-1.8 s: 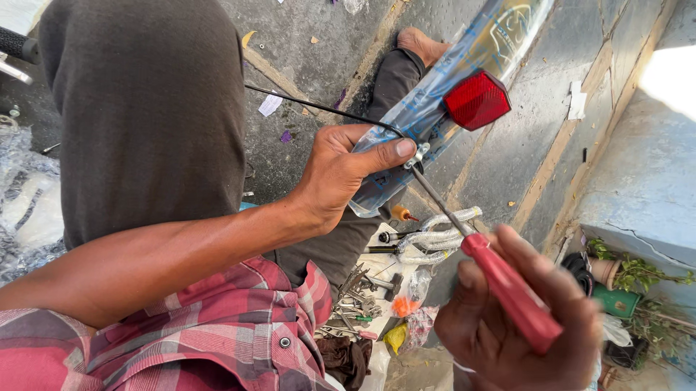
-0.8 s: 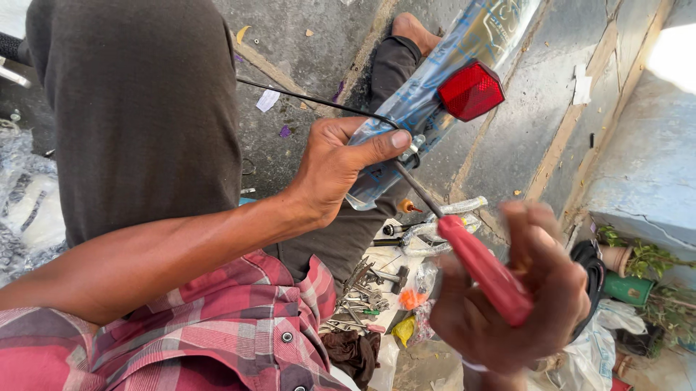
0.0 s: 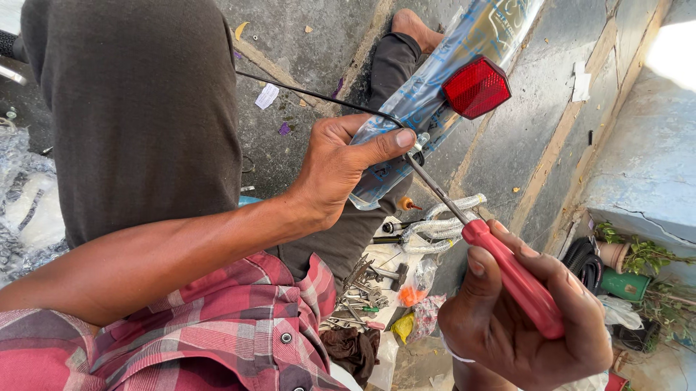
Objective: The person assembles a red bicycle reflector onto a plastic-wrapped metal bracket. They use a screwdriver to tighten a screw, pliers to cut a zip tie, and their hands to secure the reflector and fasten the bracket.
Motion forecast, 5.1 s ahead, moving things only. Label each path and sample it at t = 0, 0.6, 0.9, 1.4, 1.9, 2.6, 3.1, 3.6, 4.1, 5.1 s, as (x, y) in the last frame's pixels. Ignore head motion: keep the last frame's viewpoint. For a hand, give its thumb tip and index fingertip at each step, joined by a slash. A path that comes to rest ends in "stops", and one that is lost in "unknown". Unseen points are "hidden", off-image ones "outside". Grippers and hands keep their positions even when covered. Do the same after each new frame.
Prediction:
red-handled screwdriver: (482, 239) (479, 238) (478, 238) (473, 237) (460, 239) (464, 234) (463, 231) (478, 237) (458, 237) (478, 242)
right hand: (495, 249)/(569, 278) (484, 247)/(546, 267) (481, 247)/(543, 270) (471, 253)/(611, 294) (458, 266)/(513, 243) (453, 268)/(524, 263) (452, 279)/(584, 298) (483, 261)/(596, 281) (462, 272)/(569, 289) (489, 261)/(578, 289)

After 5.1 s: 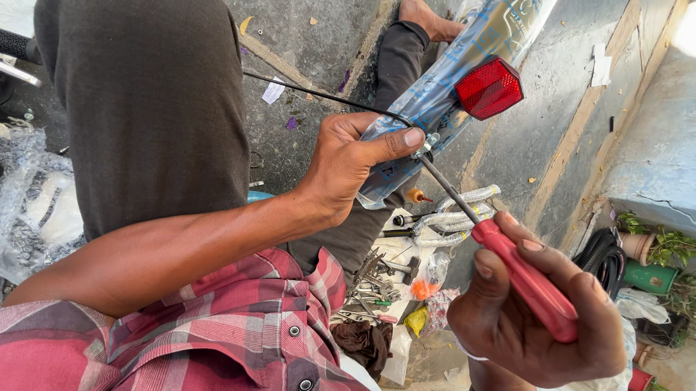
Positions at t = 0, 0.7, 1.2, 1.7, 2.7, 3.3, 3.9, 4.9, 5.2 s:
red-handled screwdriver: (490, 237) (476, 237) (409, 197) (368, 172) (367, 243) (352, 238) (353, 245) (350, 247) (360, 246)
plastic-wrapped mudguard with red reflector and wire stay: (454, 81) (459, 82) (439, 86) (351, 129) (360, 145) (363, 151) (359, 164) (361, 171) (364, 172)
left hand: (417, 138)/(413, 150) (424, 137)/(417, 148) (417, 91)/(406, 67) (345, 82)/(350, 53) (362, 165)/(349, 154) (365, 168)/(360, 160) (360, 174)/(352, 167) (360, 182)/(355, 169) (358, 180)/(354, 171)
right hand: (502, 256)/(597, 284) (532, 253)/(602, 242) (511, 54)/(493, 53) (387, 104)/(376, 107) (385, 264)/(386, 242) (353, 253)/(357, 237) (368, 244)/(348, 245) (359, 250)/(338, 255) (374, 245)/(351, 254)

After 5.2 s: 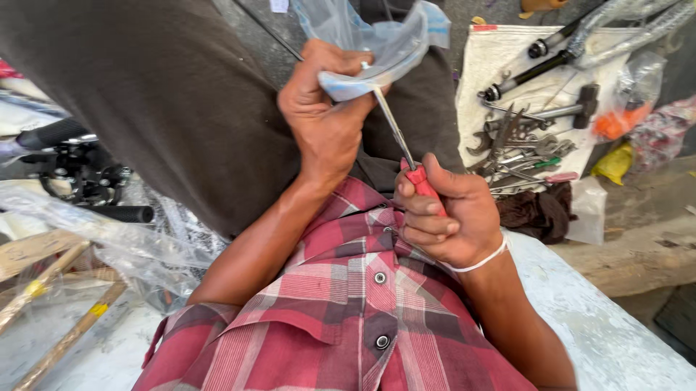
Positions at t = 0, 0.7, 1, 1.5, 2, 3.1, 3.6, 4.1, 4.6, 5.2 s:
red-handled screwdriver: (413, 169) (450, 116) (402, 0) outside (409, 154) (398, 160) (401, 153) (398, 155) (408, 5) outside
plastic-wrapped mudguard with red reflector and wire stay: (378, 65) (371, 48) (383, 100) (375, 46) (374, 23) (377, 34) (370, 33) (362, 31) (342, 51) (344, 44)
left hand: (379, 80)/(359, 75) (372, 76)/(351, 69) (370, 94)/(350, 77) (352, 62)/(337, 46) (373, 51)/(355, 47) (377, 60)/(362, 63) (372, 59)/(361, 59) (373, 59)/(353, 61) (369, 73)/(342, 66) (358, 74)/(333, 71)
right hand: (432, 160)/(405, 183) (431, 122)/(434, 118) (392, 17)/(376, 1) outside (402, 166)/(413, 143) (421, 151)/(384, 167) (408, 162)/(410, 153) (427, 146)/(405, 148) outside outside

